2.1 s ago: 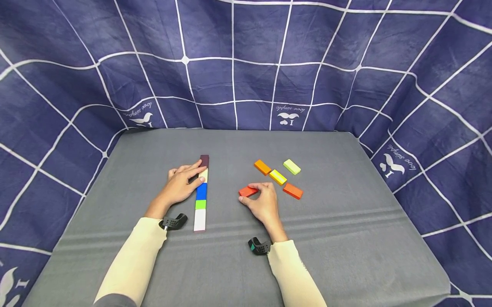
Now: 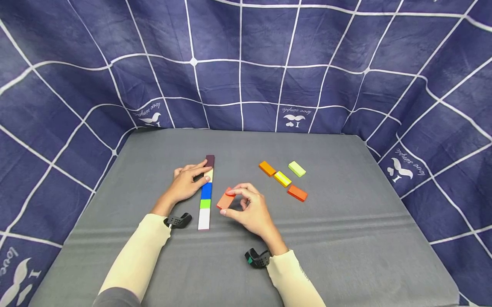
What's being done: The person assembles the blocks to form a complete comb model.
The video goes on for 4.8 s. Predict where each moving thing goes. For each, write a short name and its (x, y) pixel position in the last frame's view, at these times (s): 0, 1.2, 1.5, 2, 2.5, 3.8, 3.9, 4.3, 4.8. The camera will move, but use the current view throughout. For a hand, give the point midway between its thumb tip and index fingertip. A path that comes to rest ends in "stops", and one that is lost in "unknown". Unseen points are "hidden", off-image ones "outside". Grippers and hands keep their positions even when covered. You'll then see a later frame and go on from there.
red rectangular block: (226, 200) (203, 234) (202, 238) stops
right hand: (219, 205) (195, 242) (194, 246) (195, 250) (195, 251) (231, 214) (241, 208) (274, 189) (291, 187)

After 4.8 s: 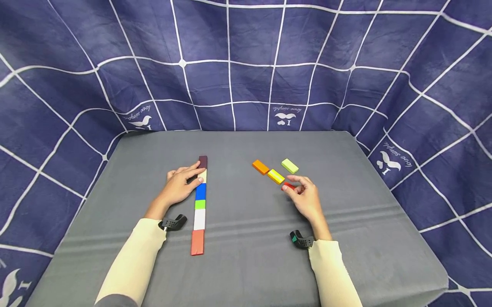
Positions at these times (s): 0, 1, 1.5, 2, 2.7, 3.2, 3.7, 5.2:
red-orange rectangular block: (290, 188) (290, 188) (291, 189) (291, 187) (274, 169) (252, 158) (229, 154) (214, 159)
right hand: (283, 184) (291, 193) (293, 194) (292, 191) (274, 173) (252, 160) (228, 156) (213, 159)

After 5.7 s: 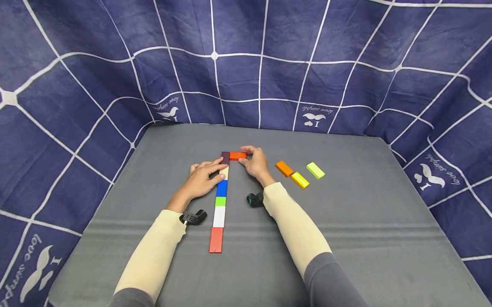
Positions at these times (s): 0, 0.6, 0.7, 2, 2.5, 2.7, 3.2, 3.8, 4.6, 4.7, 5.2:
yellow rectangular block: (300, 180) (300, 180) (300, 180) (300, 180) (300, 180) (300, 180) (302, 179) (303, 180) (305, 176) (306, 174) (296, 169)
right hand: (236, 153) (241, 147) (243, 145) (309, 163) (305, 173) (303, 176) (300, 180) (301, 183) (305, 178) (305, 178) (293, 172)

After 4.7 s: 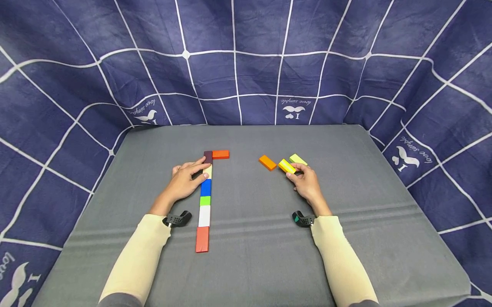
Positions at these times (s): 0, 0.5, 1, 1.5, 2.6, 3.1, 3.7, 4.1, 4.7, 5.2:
yellow rectangular block: (287, 167) (276, 163) (257, 158) (240, 156) (220, 169) stops
right hand: (287, 170) (274, 166) (256, 160) (239, 158) (218, 170) (218, 172) (216, 170) (217, 168) (231, 161) (249, 155)

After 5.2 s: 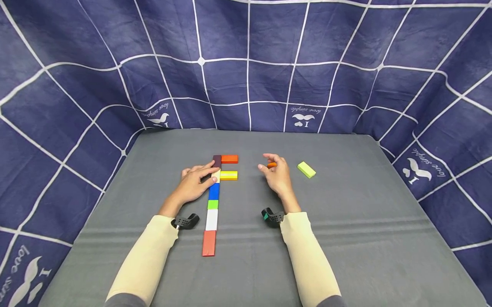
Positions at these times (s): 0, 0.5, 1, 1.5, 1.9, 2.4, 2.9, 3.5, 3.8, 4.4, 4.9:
orange rectangular block: (274, 166) (274, 166) (276, 168) (277, 168) (276, 168) (276, 168) (275, 165) (268, 160) (259, 160) (242, 172) (234, 182)
right hand: (259, 161) (274, 161) (274, 166) (273, 170) (274, 171) (274, 170) (273, 167) (266, 161) (257, 162) (239, 174) (231, 183)

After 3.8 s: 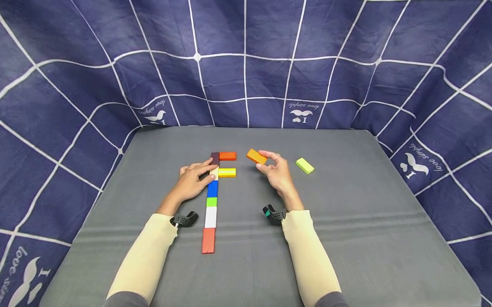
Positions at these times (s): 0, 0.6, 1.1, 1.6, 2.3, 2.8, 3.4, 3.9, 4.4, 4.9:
orange rectangular block: (257, 157) (240, 169) (232, 180) (228, 185) (227, 189) stops
right hand: (255, 160) (237, 171) (229, 181) (225, 188) (224, 190) (224, 191) (226, 187) (239, 171) (263, 160) (289, 151)

